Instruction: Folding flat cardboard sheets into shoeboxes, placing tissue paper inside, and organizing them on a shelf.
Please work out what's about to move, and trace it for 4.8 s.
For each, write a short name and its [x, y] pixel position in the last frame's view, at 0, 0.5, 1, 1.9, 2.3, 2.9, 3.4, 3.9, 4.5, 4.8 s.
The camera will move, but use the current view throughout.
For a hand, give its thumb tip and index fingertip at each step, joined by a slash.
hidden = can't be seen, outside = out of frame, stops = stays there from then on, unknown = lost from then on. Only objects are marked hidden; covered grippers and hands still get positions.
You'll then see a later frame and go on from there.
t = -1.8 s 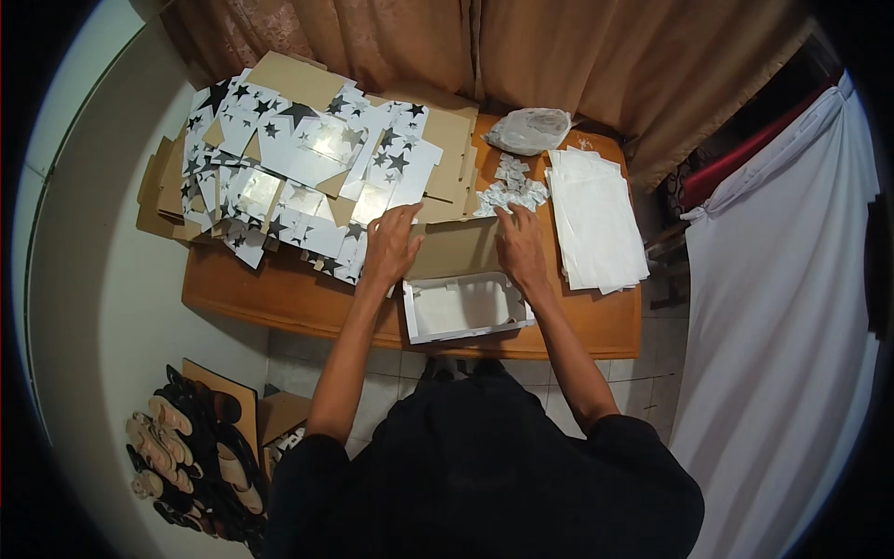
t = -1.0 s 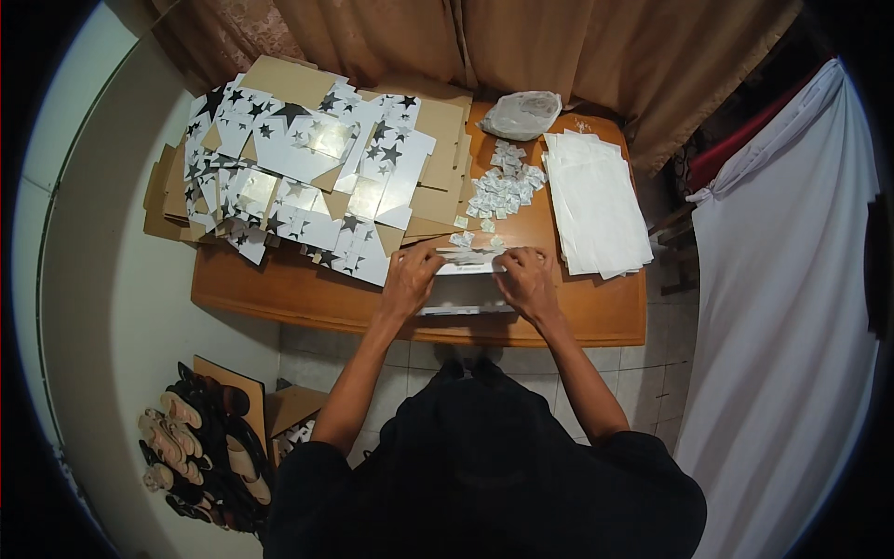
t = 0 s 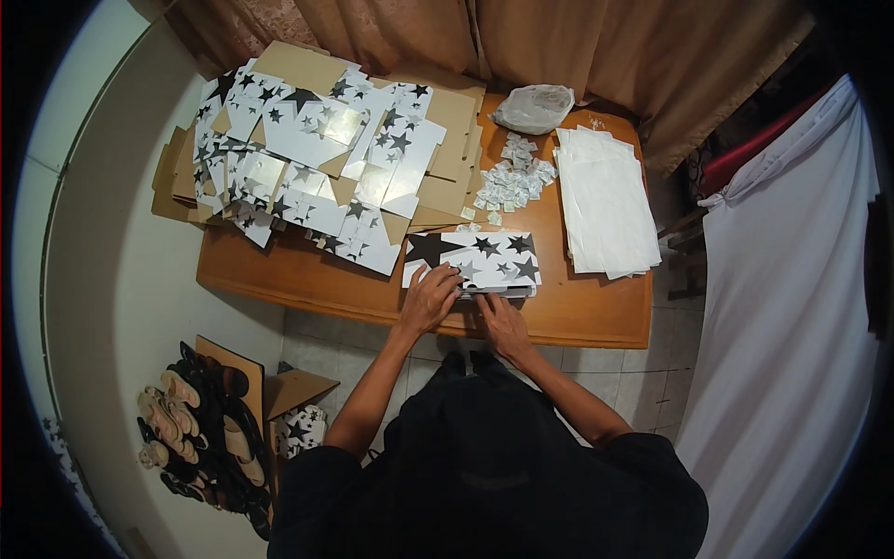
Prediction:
white star-patterned shoebox: [471, 264] [471, 261] [470, 262] [470, 262] [470, 263] [470, 263] [471, 263] [466, 262] [459, 301] [382, 377]
left hand: [457, 295]/[460, 281] [456, 295]/[464, 285] [449, 300]/[464, 288] [464, 300]/[465, 290] [464, 302]/[463, 293] [465, 301]/[464, 292] [470, 301]/[466, 295] [522, 313]/[496, 300] [483, 339]/[430, 341] [432, 406]/[369, 424]
right hand: [484, 319]/[480, 297] [483, 321]/[481, 302] [487, 323]/[481, 304] [488, 307]/[479, 290] [486, 308]/[478, 293] [482, 311]/[478, 293] [496, 300]/[493, 283] [523, 240]/[517, 230] [507, 290]/[484, 259] [440, 352]/[401, 315]

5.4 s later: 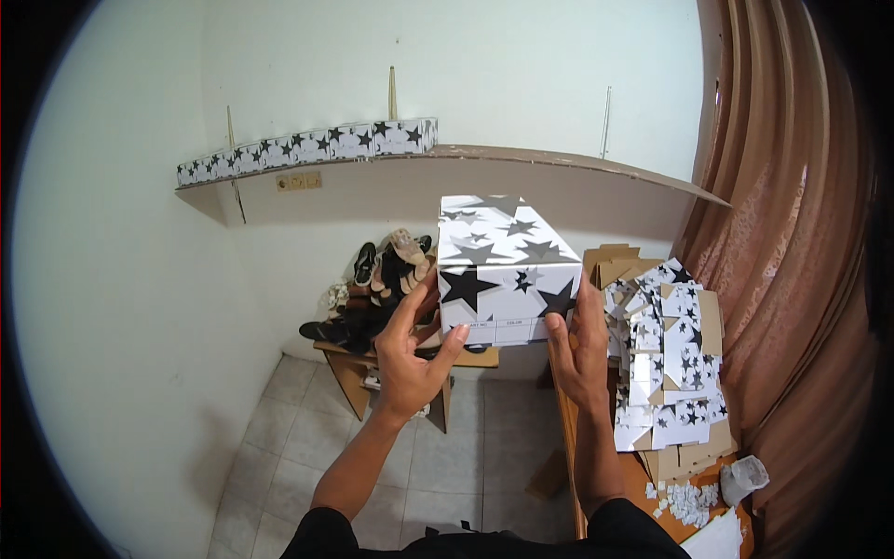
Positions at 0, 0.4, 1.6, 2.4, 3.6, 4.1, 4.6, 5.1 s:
white star-patterned shoebox: [506, 270] [499, 174] [464, 135] [464, 149] [448, 134] stops
left hand: [460, 330]/[430, 277] [463, 200]/[434, 155] [437, 137]/[424, 114] [428, 152]/[416, 130] [443, 219]/[444, 205] [518, 330]/[524, 332] [593, 390]/[593, 391] [629, 373]/[629, 371]
right hand: [550, 317]/[577, 266] [539, 194]/[562, 154] [479, 132]/[494, 112] [468, 149]/[483, 128] [480, 217]/[494, 194] [563, 363]/[579, 363] [618, 434]/[630, 435] [645, 407]/[655, 408]

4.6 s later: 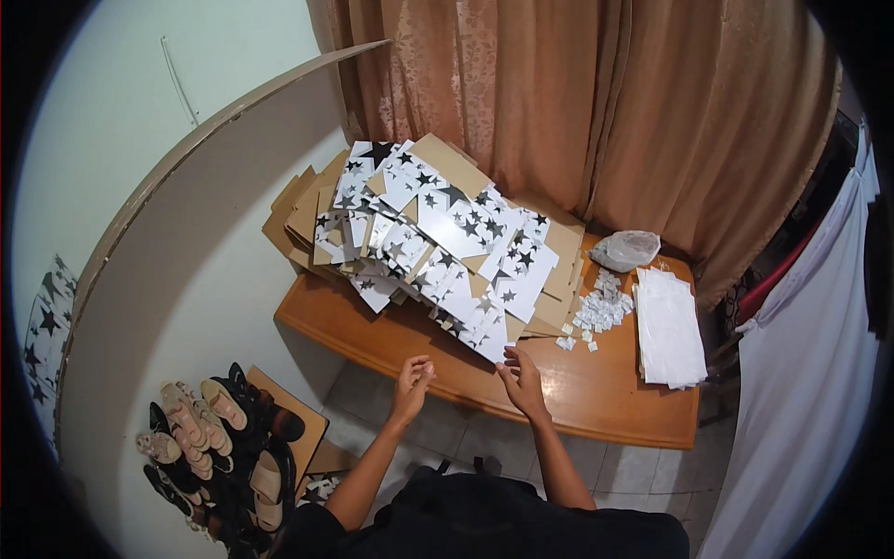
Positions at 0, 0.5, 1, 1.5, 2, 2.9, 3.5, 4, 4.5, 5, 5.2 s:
white star-patterned folding cardboard shoebox: [439, 200] [439, 200] [438, 194] [436, 193] [440, 192] [630, 323] [694, 395] [636, 366] [627, 371] [625, 377] [635, 374]
left hand: [429, 366]/[427, 359] [433, 299]/[429, 294] [435, 256]/[428, 252] [433, 246]/[417, 250] [440, 235]/[435, 226] [600, 355]/[597, 335] [627, 392]/[625, 384] [588, 387]/[591, 360] [599, 405]/[599, 370] stops
right hand: [499, 366]/[507, 350] [484, 308]/[492, 295] [485, 269]/[498, 258] [489, 260]/[494, 261] [501, 264]/[504, 261] [565, 412]/[629, 357] [666, 421]/[684, 405] [621, 395]/[650, 377] [608, 398]/[630, 381] [599, 407]/[632, 375] [611, 388]/[635, 343]

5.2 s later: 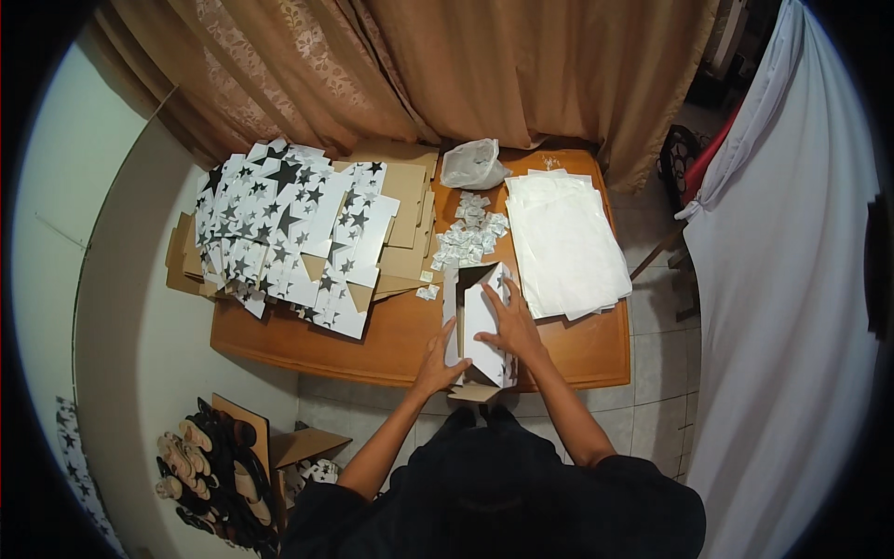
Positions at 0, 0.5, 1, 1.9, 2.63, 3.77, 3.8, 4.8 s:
left hand: [470, 363]/[451, 319] [472, 367]/[456, 319] [478, 364]/[466, 317] [478, 365]/[486, 331] [474, 356]/[480, 335] [463, 357]/[464, 323] [462, 356]/[466, 324] [459, 348]/[463, 321]
right hand: [479, 338]/[489, 281] [478, 320]/[491, 254] [485, 330]/[507, 291] [468, 397]/[483, 377] [494, 358]/[510, 351] [480, 368]/[508, 344] [480, 369]/[509, 346] [487, 302]/[471, 295]

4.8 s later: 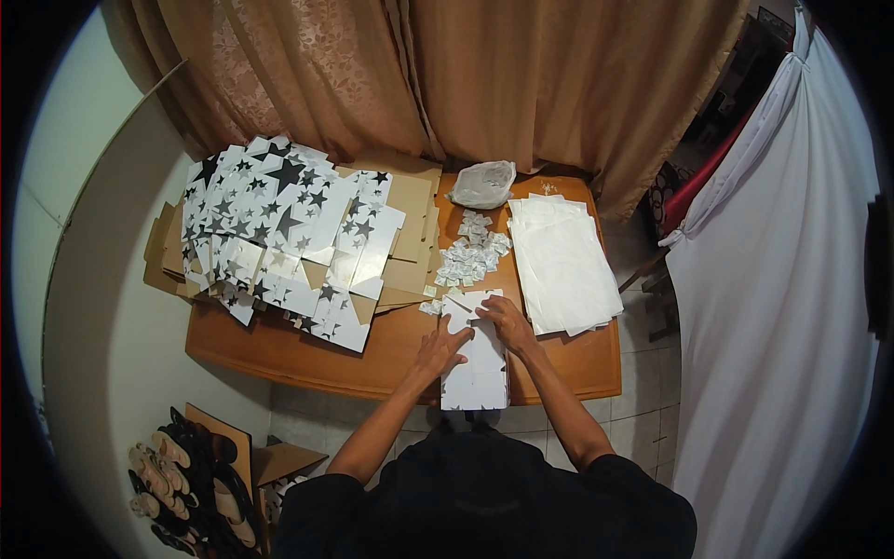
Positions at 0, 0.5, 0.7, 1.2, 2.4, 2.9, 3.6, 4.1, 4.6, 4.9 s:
white star-patterned folding cardboard shoebox: [474, 349] [475, 351] [478, 353] [478, 352] [472, 273] [473, 303] [467, 339] [459, 335] [451, 335] [450, 332]
left hand: [463, 363]/[468, 336] [463, 364]/[469, 336] [465, 365]/[472, 337] [470, 361]/[445, 321] [389, 295]/[385, 276] [428, 344]/[406, 311] [433, 381]/[408, 346] [426, 374]/[403, 342] [421, 379]/[400, 355] [420, 378]/[399, 354]
right hand: [492, 318]/[477, 311] [493, 324]/[475, 318] [490, 330]/[476, 321] [501, 344]/[498, 347] [529, 311]/[542, 285] [520, 360]/[541, 317] [525, 362]/[528, 342] [517, 360]/[518, 345] [494, 370]/[515, 339] [493, 363]/[514, 333]

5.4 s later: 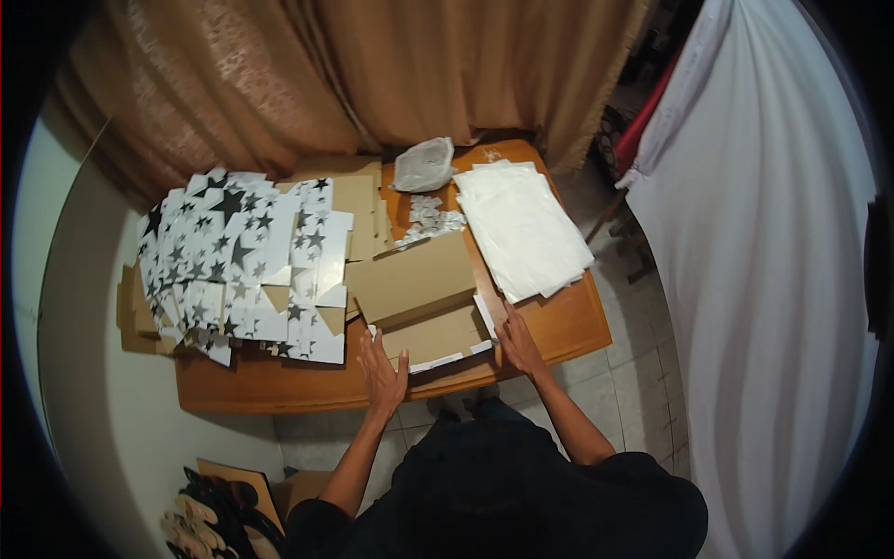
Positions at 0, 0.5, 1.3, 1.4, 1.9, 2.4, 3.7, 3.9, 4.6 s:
white tissue paper sheet: [525, 235] [525, 235] [525, 241] [525, 240] [528, 244] [551, 204] [432, 322] stops
left hand: [403, 353]/[377, 334] [487, 298]/[481, 289] [505, 267]/[491, 266] [506, 267]/[490, 262] [503, 272]/[484, 260] [493, 228]/[466, 207] [371, 340]/[368, 335] [378, 349]/[373, 351] [415, 347]/[414, 333]
right hand: [497, 328]/[508, 304] [554, 289]/[561, 276] [553, 248]/[558, 234] [552, 248]/[558, 233] [556, 247]/[559, 238] [572, 214]/[566, 209] [489, 291]/[490, 285] [490, 295]/[498, 290] [464, 341]/[449, 318]

